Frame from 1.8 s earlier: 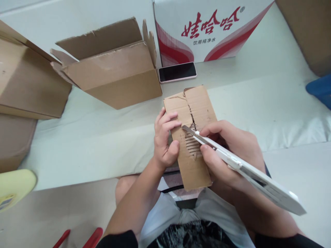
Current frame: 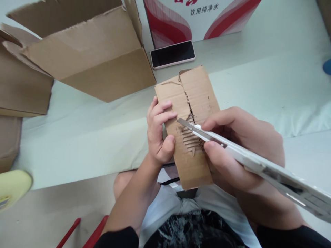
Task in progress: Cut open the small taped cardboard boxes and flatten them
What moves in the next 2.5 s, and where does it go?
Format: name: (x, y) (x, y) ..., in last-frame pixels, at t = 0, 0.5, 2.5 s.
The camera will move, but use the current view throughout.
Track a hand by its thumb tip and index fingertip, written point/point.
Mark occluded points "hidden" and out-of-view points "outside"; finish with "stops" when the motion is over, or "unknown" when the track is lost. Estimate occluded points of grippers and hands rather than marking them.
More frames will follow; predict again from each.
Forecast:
white utility knife: (256, 165) (257, 168) (214, 121)
small cardboard box with torn patch: (190, 124) (189, 127) (160, 114)
left hand: (174, 140)/(178, 116) (174, 140)/(177, 117) (101, 112)/(128, 105)
right hand: (203, 142)/(202, 139) (202, 142)/(201, 138) (194, 112)/(202, 107)

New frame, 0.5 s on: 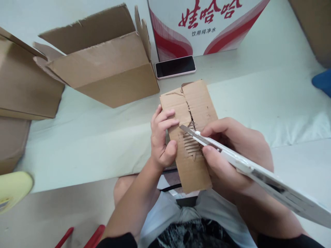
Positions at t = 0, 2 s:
white utility knife: (251, 171) (214, 128)
small cardboard box with torn patch: (190, 134) (163, 121)
left hand: (176, 145)/(180, 124) (112, 118)/(134, 111)
right hand: (202, 147)/(201, 144) (194, 119)/(202, 115)

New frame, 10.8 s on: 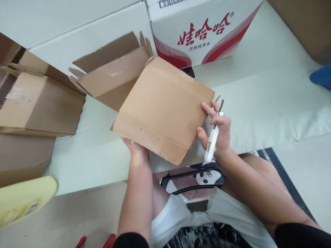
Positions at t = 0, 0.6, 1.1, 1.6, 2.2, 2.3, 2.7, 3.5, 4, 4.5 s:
white utility knife: (213, 138) (216, 135) (228, 128) (229, 129) (234, 133) (225, 133) (224, 135) (242, 123) (223, 130) (222, 127)
small cardboard box with torn patch: (163, 110) (165, 110) (166, 111) (172, 114) (182, 117) (183, 117) (182, 115) (185, 109) (187, 106) (185, 103)
left hand: (126, 120)/(130, 123) (128, 118)/(131, 124) (125, 119)/(131, 123) (134, 117)/(137, 120) (150, 111)/(147, 109) (150, 110)/(147, 110) (155, 113)/(148, 112) (158, 110)/(148, 109) (137, 119)/(149, 123) (163, 130)/(167, 120)
right hand: (196, 130)/(207, 126) (200, 126)/(211, 122) (211, 118)/(224, 114) (212, 120)/(227, 115) (215, 120)/(225, 115) (209, 123)/(214, 118) (208, 123)/(215, 120) (222, 113)/(231, 106) (211, 121)/(215, 116) (205, 120)/(213, 113)

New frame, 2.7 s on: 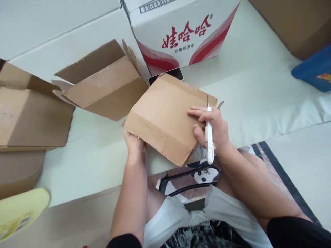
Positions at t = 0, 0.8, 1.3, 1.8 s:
white utility knife: (209, 136) (227, 123) (210, 131) (209, 127)
small cardboard box with torn patch: (170, 118) (173, 112) (174, 108) (172, 106)
left hand: (143, 117)/(138, 116) (146, 115)/(137, 113) (124, 125)/(139, 127) (149, 135)/(156, 124)
right hand: (195, 125)/(200, 122) (207, 113)/(216, 107) (199, 122)/(200, 117) (193, 121)/(199, 115)

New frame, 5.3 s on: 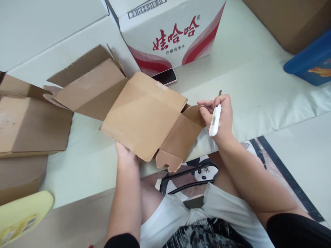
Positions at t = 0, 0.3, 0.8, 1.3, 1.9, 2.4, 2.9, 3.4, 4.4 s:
white utility knife: (216, 118) (209, 121) (202, 125) (193, 127) (196, 127) (197, 127) (206, 116) (199, 120) hidden
small cardboard box with torn patch: (153, 121) (165, 123) (188, 121) (193, 122) (194, 122) (189, 117) stops
left hand: (120, 123)/(132, 121) (139, 124)/(144, 124) (161, 142)/(150, 118) (158, 127)/(150, 118) (160, 126)/(157, 134) (165, 131)/(164, 123) (167, 133)/(166, 124) (174, 137)/(173, 131) (141, 126)/(141, 122)
right hand: (200, 107)/(214, 105) (200, 110)/(210, 109) (192, 116)/(198, 114) (185, 125)/(186, 120) (184, 125)/(186, 118) (182, 122)/(185, 119) (194, 106)/(190, 117) (183, 115)/(184, 124) unknown

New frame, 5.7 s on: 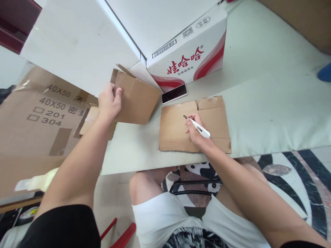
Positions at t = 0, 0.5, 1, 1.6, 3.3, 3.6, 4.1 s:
white utility knife: (199, 127) (204, 125) (202, 125) (205, 126) (182, 132) (177, 132) (175, 136)
open cardboard box with taped bottom: (134, 96) (132, 103) (129, 111) (158, 112) hidden (152, 102) (154, 103)
right hand: (186, 119)/(186, 120) (192, 112)/(190, 114) (186, 116)/(191, 112) (187, 132)/(193, 110) (169, 123)/(171, 119) (164, 123)/(166, 119) (164, 125)/(165, 120)

